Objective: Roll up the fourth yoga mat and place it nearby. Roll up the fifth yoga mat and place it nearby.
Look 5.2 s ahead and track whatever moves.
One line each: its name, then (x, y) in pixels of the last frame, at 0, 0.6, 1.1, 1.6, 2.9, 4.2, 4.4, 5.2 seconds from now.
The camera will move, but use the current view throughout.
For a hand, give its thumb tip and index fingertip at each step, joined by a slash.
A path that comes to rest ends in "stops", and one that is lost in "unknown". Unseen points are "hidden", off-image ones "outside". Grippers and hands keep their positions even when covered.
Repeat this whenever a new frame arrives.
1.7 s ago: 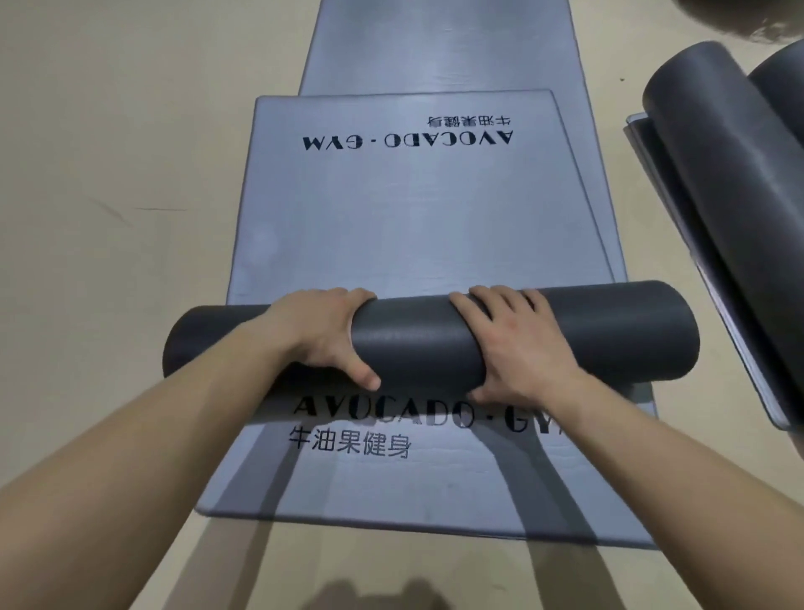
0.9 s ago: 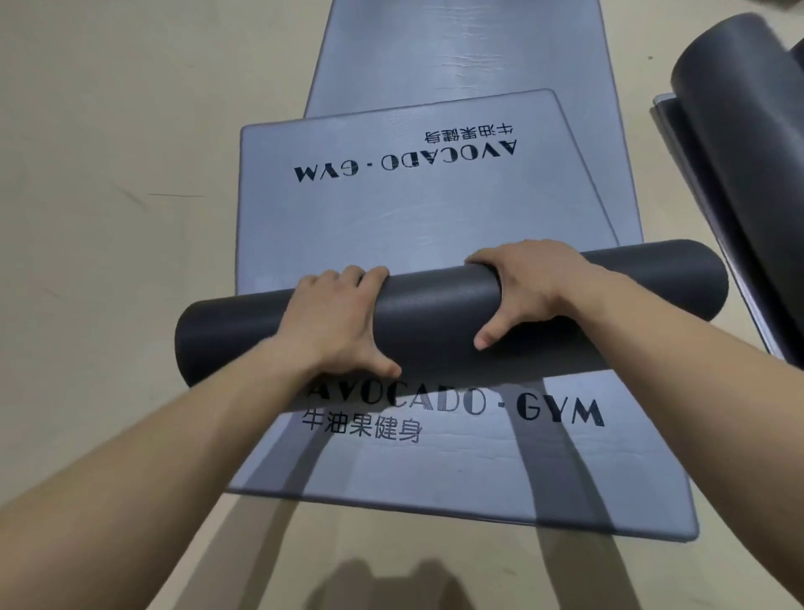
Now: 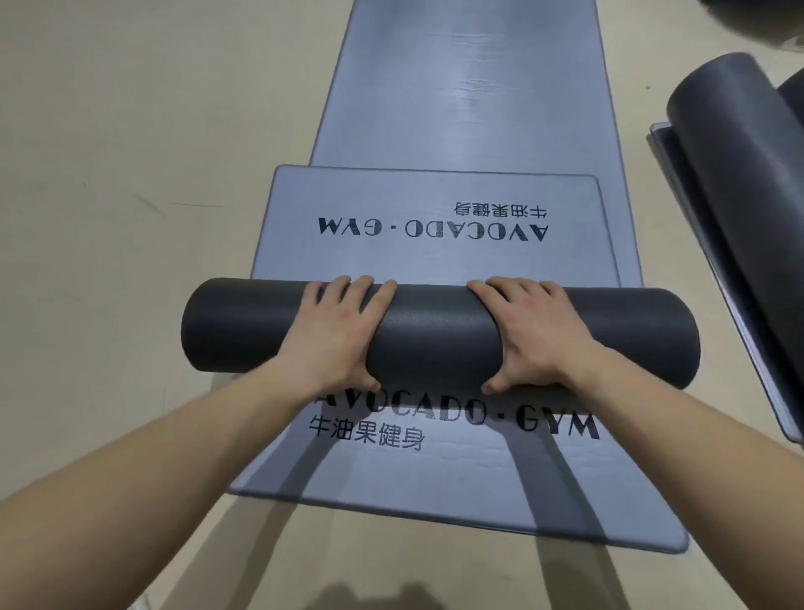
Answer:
grey-blue yoga mat with black underside: (437, 330) (442, 327) (440, 295) (442, 342) (564, 323) (701, 249) stops
grey-blue yoga mat with black underside: (467, 101) (467, 101) (467, 101) (467, 101) (467, 101) (467, 101) (467, 101) (464, 235)
left hand: (382, 396)/(391, 287) (384, 368)/(396, 289) (388, 334)/(390, 231) (373, 384)/(392, 286) (647, 365)/(582, 333) (368, 526)/(390, 452) (354, 525)/(369, 447) (312, 504)/(338, 444)
right hand: (478, 393)/(472, 277) (481, 385)/(469, 275) (482, 372)/(472, 248) (479, 410)/(469, 287) (651, 304)/(646, 281) (513, 541)/(525, 467) (525, 532)/(530, 459) (496, 517)/(487, 462)

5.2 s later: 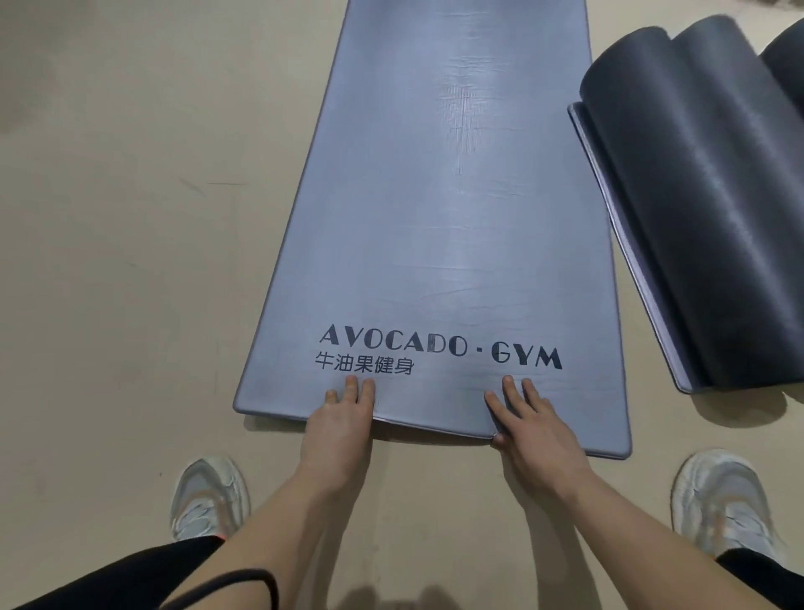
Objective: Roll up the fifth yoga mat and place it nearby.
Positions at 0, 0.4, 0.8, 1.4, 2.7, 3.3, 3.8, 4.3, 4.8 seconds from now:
grey-blue yoga mat with black underside: (452, 170) (413, 196) (406, 182) (405, 241) (414, 304) (417, 323) (415, 315) (416, 302) (412, 285)
left hand: (344, 418)/(363, 373) (315, 485)/(338, 432) (356, 386)/(343, 387) (349, 350)/(331, 362) (380, 352)/(349, 360) (383, 381)/(380, 326) (380, 355)/(366, 325) (395, 335)/(373, 282) (379, 336)/(359, 268)
right hand: (495, 427)/(488, 386) (509, 501)/(473, 452) (515, 378)/(509, 371) (464, 411)/(477, 359) (439, 365)/(458, 345) (446, 378)/(438, 325) (445, 359)/(448, 312) (436, 333)/(429, 271) (431, 319)/(429, 263)

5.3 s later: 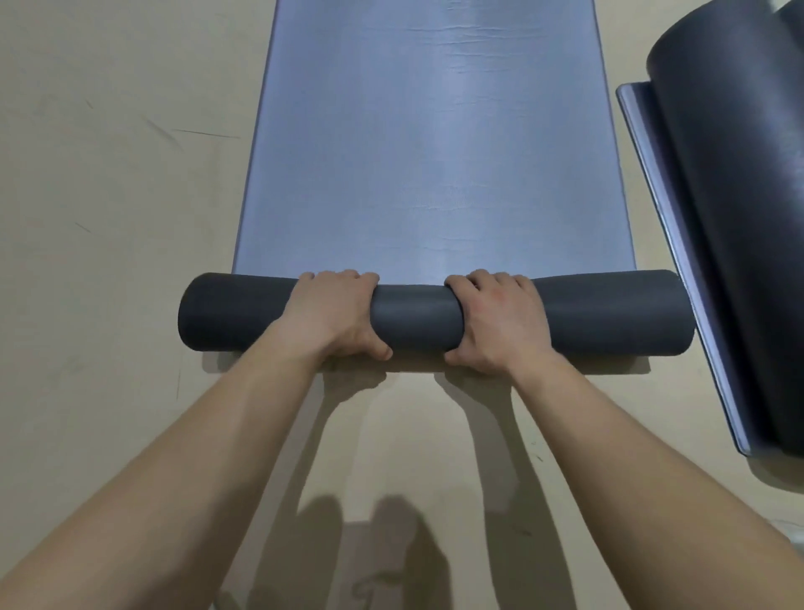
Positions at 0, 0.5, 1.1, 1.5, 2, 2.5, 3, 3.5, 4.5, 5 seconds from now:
grey-blue yoga mat with black underside: (430, 302) (434, 312) (443, 290) (442, 273) (445, 294) (440, 312) (443, 283) (438, 274) (440, 308) (444, 279)
left hand: (388, 351)/(375, 291) (407, 356)/(390, 303) (408, 342)/(376, 250) (380, 327)/(387, 241) (404, 345)/(390, 269) (396, 358)/(387, 306) (389, 266)/(374, 255) (406, 328)/(391, 238) (394, 353)/(384, 275) (409, 339)/(391, 232)
right hand: (446, 353)/(451, 290) (438, 360)/(452, 308) (436, 328)/(479, 246) (483, 327)/(476, 247) (472, 348)/(467, 270) (450, 366)/(458, 294) (434, 307)/(462, 236) (460, 324)/(464, 244) (457, 360)/(458, 288) (456, 335)/(464, 234)

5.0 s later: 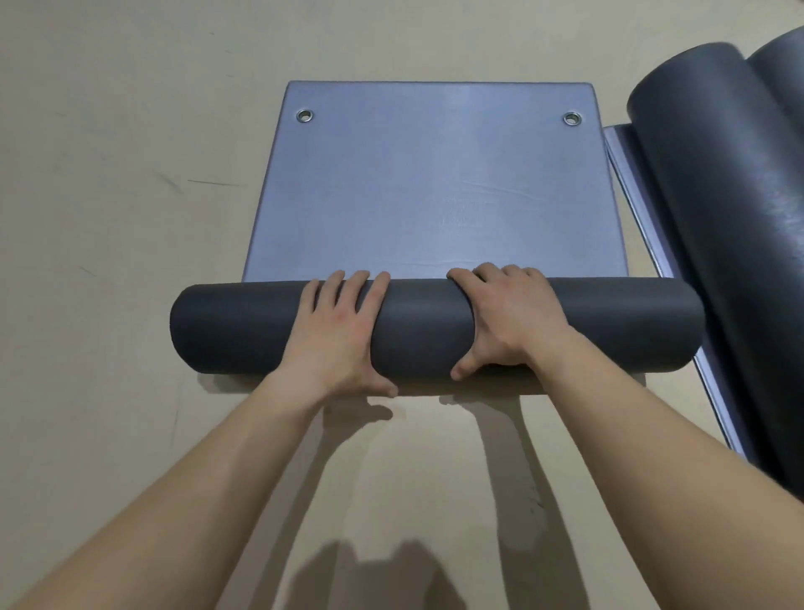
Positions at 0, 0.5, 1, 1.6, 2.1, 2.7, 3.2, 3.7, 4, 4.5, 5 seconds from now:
grey-blue yoga mat with black underside: (433, 321) (431, 303) (438, 341) (432, 351) (432, 319) (433, 325) (433, 357) (437, 316) (434, 291) (418, 370) (436, 388)
left hand: (399, 381)/(381, 275) (389, 363)/(380, 264) (403, 401)/(390, 307) (411, 399)/(376, 306) (392, 391)/(375, 281) (399, 385)/(396, 277) (395, 395)/(406, 324) (403, 346)/(392, 245) (394, 343)/(384, 236) (380, 428)/(371, 313) (254, 356)/(131, 359)
right hand: (445, 378)/(452, 276) (464, 356)/(449, 263) (450, 396)/(439, 302) (446, 403)/(443, 325) (462, 372)/(457, 266) (462, 380)/(462, 272) (453, 416)/(461, 304) (462, 386)/(462, 262) (462, 347)/(456, 227) (446, 403)/(463, 307) (593, 382)/(714, 334)

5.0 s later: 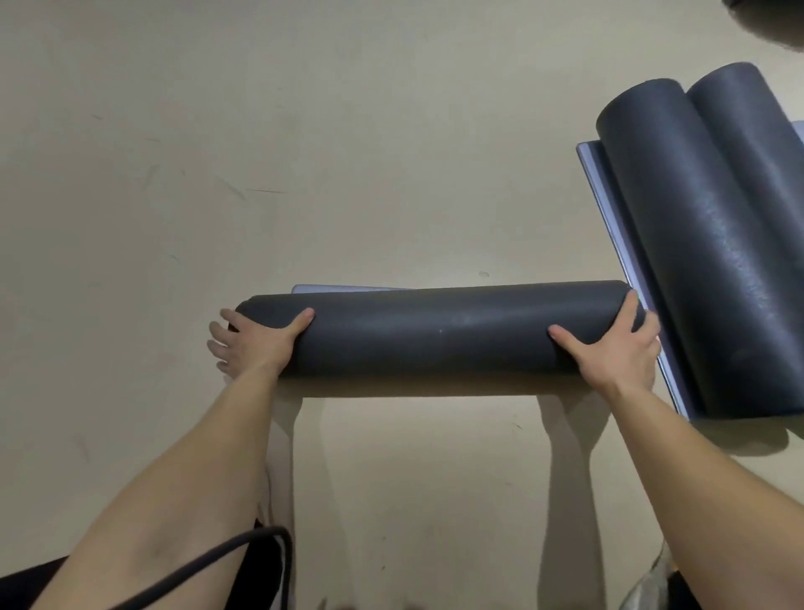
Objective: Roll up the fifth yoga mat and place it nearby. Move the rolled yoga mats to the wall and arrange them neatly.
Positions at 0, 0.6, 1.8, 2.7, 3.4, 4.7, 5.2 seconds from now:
grey-blue yoga mat with black underside: (440, 331) (432, 326) (450, 307) (496, 325) hidden hidden hidden
left hand: (313, 309)/(228, 312) (300, 310)/(246, 317) (436, 328)/(378, 328) (476, 341)/(470, 372) unknown
right hand: (551, 326)/(637, 292) (544, 327)/(648, 322) (525, 313)/(576, 304) (485, 329)/(505, 331) unknown

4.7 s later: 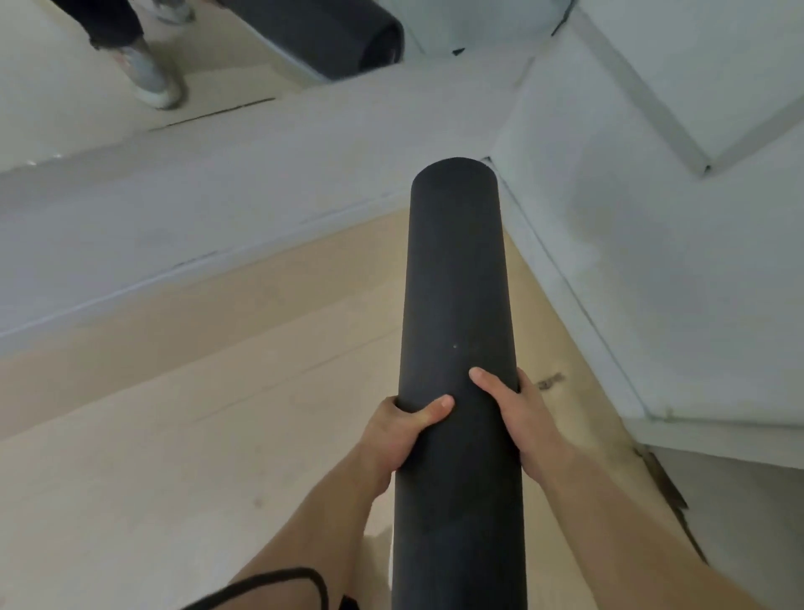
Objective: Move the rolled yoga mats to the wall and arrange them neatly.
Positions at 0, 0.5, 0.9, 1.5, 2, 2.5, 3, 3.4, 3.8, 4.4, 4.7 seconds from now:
grey-blue yoga mat with black underside: (459, 384) (510, 296) (521, 280) (524, 266) hidden hidden hidden hidden hidden hidden hidden
left hand: (454, 404)/(435, 408) (510, 306)/(484, 320) (530, 293)/(499, 312) (431, 345)/(406, 343) outside outside outside outside outside outside outside
right hand: (466, 371)/(483, 363) (508, 290)/(514, 287) (524, 284)/(545, 265) (487, 323)/(500, 296) (70, 609)/(79, 531) outside outside outside outside outside outside

